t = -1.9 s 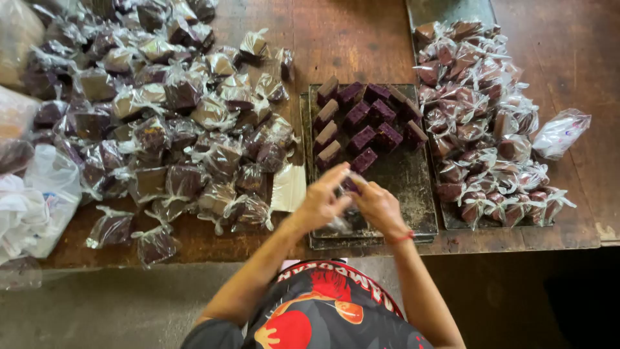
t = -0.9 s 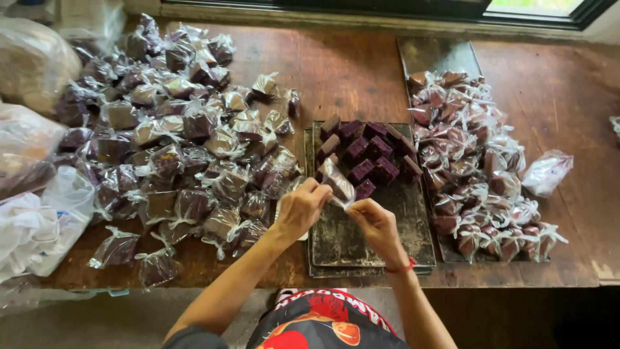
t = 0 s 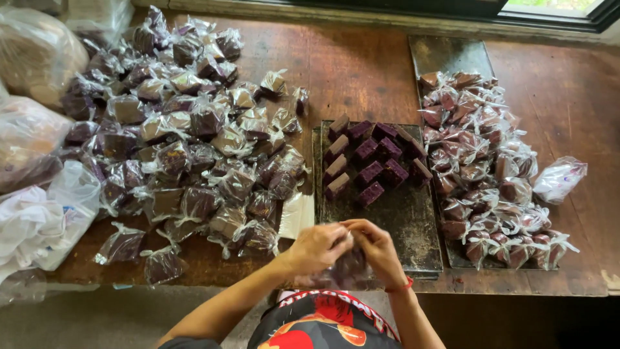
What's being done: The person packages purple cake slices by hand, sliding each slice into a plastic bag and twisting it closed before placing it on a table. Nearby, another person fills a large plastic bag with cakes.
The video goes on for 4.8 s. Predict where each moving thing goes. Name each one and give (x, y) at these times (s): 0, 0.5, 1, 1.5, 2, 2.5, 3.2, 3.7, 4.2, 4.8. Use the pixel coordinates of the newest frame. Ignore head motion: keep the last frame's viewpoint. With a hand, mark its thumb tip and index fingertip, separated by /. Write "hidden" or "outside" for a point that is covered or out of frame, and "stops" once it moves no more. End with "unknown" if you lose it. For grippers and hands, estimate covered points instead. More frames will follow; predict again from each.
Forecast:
purple cake slice: (350, 266) (347, 248) (338, 243) hidden hidden hidden hidden hidden hidden hidden
clear plastic bag: (350, 262) (347, 244) (338, 240) hidden hidden hidden hidden hidden hidden hidden
clear plastic bag: hidden hidden hidden hidden (358, 233) (364, 224) (359, 221) (363, 234) (361, 237) (339, 224)
left hand: (348, 244)/(344, 242) (353, 226)/(357, 231) (334, 221)/(332, 220) (336, 223)/(339, 191) (340, 220)/(346, 196) (350, 226)/(352, 218) (351, 222)/(351, 205) (357, 242)/(359, 231) (347, 244)/(356, 237) (323, 231)/(333, 218)
right hand: (353, 233)/(346, 230) (355, 229)/(350, 225) (360, 237)/(359, 238) (349, 236)/(358, 209) (384, 221)/(378, 229) (364, 228)/(374, 223) (378, 231)/(382, 226) (379, 228)/(374, 227) (373, 228)/(381, 224) (367, 204)/(383, 197)

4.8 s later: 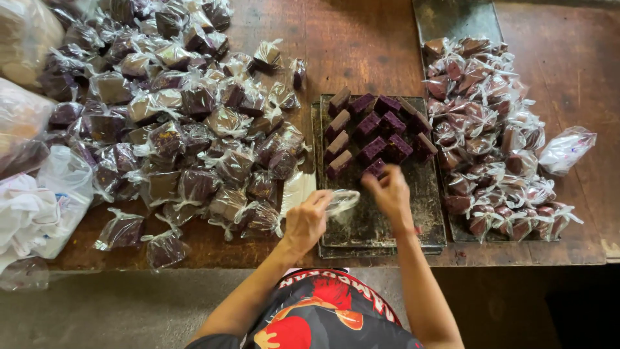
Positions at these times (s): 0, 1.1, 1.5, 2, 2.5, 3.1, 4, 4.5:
purple cake slice: (374, 171) (349, 204) (348, 203) (341, 223) (341, 215) (356, 218) (336, 218) hidden
clear plastic bag: (339, 202) (347, 205) (348, 201) (341, 216) (341, 210) (356, 215) (336, 215) hidden
left hand: (322, 209)/(333, 196) (349, 215)/(355, 186) (335, 210)/(343, 188) (334, 194)/(337, 186) (330, 187)/(329, 184) (350, 201)/(351, 196) (324, 192)/(326, 198) (251, 275)/(266, 267)
right hand: (367, 180)/(384, 171) (351, 211)/(355, 198) (352, 212)/(359, 203) (361, 208)/(360, 211) (366, 198)/(362, 196) (359, 193)/(354, 191) (354, 215)/(353, 215) (352, 240)/(350, 236)

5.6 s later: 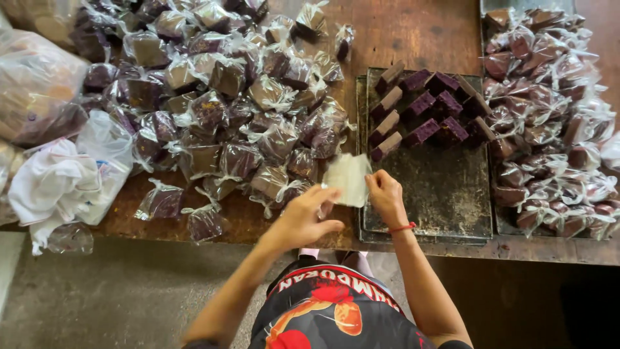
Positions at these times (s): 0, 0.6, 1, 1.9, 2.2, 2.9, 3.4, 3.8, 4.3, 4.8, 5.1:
purple cake slice: (480, 131) (480, 131) (480, 131) (480, 131) (480, 131) (480, 131) (480, 131) (480, 131) (467, 114) (465, 163) (448, 178)
clear plastic bag: (349, 179) (379, 178) (402, 185) (435, 205) (432, 202) (435, 184) (436, 203) (437, 169) (432, 177) (435, 172) (429, 175)
left hand: (342, 225)/(339, 196) (370, 180)/(377, 168) (385, 164)/(396, 161) (430, 175)/(431, 170) (423, 172)/(415, 172) (431, 172)/(422, 170) (430, 176)/(426, 168) (440, 173)/(443, 173) (421, 178)/(423, 167) (427, 168)/(425, 140) (443, 190)/(451, 156)
right hand: (366, 175)/(371, 182) (400, 154)/(396, 160) (411, 174)/(410, 177) (434, 164)/(428, 177) (433, 178)/(424, 185) (453, 164)/(459, 158) (439, 165)/(442, 165) (446, 163)/(452, 164) (459, 115)/(469, 103) (458, 170)/(465, 151) (431, 173)/(431, 165)

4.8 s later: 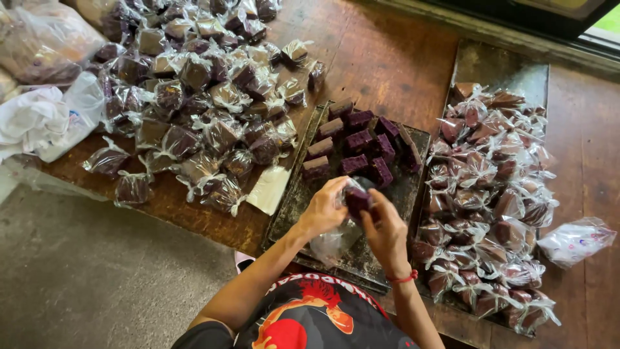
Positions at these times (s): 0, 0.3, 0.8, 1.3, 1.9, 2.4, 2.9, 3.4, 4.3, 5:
purple cake slice: (356, 201) (353, 216) (345, 218) (363, 223) (350, 231) (345, 214) (340, 198) (335, 182) (339, 41) (339, 41)
clear plastic bag: (347, 208) (347, 212) (347, 212) (361, 219) (350, 227) (344, 226) (339, 243) (331, 179) (338, 39) (338, 39)
left hand: (347, 205)/(351, 178) (349, 227)/(362, 196) (338, 207)/(342, 190) (342, 202)/(341, 200) (347, 213)/(344, 209) (348, 208)/(347, 210) (345, 214)/(345, 212) (315, 155)/(316, 157) (334, 204)/(334, 201) (327, 213)/(326, 207)
right hand: (363, 210)/(370, 193) (356, 214)/(358, 206) (367, 222)/(363, 218) (378, 208)/(375, 204) (351, 204)/(347, 200) (348, 211)/(349, 207) (350, 218)/(350, 208) (366, 212)/(367, 202) (364, 214)/(357, 212) (375, 188)/(387, 179)

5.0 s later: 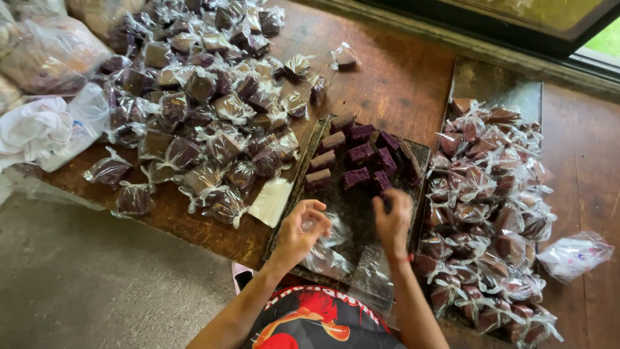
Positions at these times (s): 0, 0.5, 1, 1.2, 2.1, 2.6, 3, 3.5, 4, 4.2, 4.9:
purple cake slice: (382, 183) (360, 197) (352, 223) (352, 221) (337, 232) (338, 218) (340, 192) (352, 251) (350, 235) (349, 229) hidden
clear plastic bag: (329, 238) (342, 218) (349, 228) (350, 225) (342, 230) (340, 212) (343, 195) (351, 248) (341, 216) (347, 230) hidden
left hand: (327, 224)/(326, 218) (345, 216)/(341, 187) (340, 225)/(355, 200) (334, 229)/(350, 199) (336, 220)/(333, 217) (340, 191)/(336, 191) (334, 198)/(329, 199) (352, 240)/(351, 235) (351, 213)/(347, 212) (354, 214)/(356, 218) (277, 121)/(267, 110)
right hand: (374, 201)/(386, 192) (373, 200)/(372, 182) (346, 224)/(351, 203) (349, 232)/(351, 209) (357, 240)/(365, 236) (371, 198)/(372, 198) (369, 205)/(372, 204) (357, 222)/(355, 218) (355, 220)/(350, 217) (356, 217)/(360, 206) (367, 223)/(373, 209)

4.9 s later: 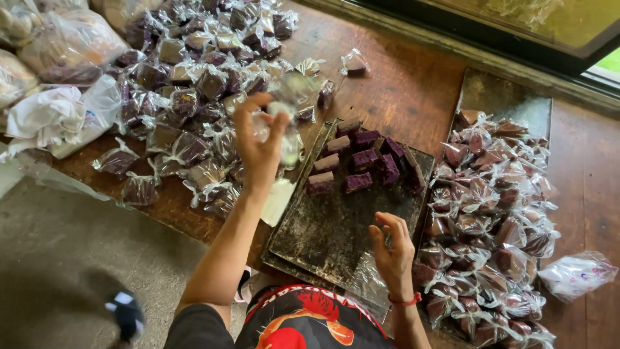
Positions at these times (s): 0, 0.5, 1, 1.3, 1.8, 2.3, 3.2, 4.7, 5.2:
purple cake slice: (357, 182) (357, 182) (357, 182) (357, 182) (357, 182) (357, 182) (354, 185) (345, 215) (373, 209)
clear plastic bag: hidden (363, 224) (355, 221) (362, 224) (342, 231) (339, 209) (335, 200) (350, 211) (369, 213)
left hand: (289, 121)/(280, 109) (364, 205)/(366, 195) (349, 201)/(355, 206) (355, 217)/(356, 206) (340, 220)/(345, 209) (336, 221)/(341, 205) (328, 207)/(330, 188) (339, 215)/(343, 194) (347, 213)/(349, 208)
right hand: (372, 226)/(378, 214) (380, 220)/(370, 216) (376, 228)/(374, 226) (384, 218)/(392, 212) (366, 223)/(364, 225) (349, 208)/(356, 196) (360, 198)/(378, 185) (363, 226)/(362, 221) (385, 221)/(378, 216)

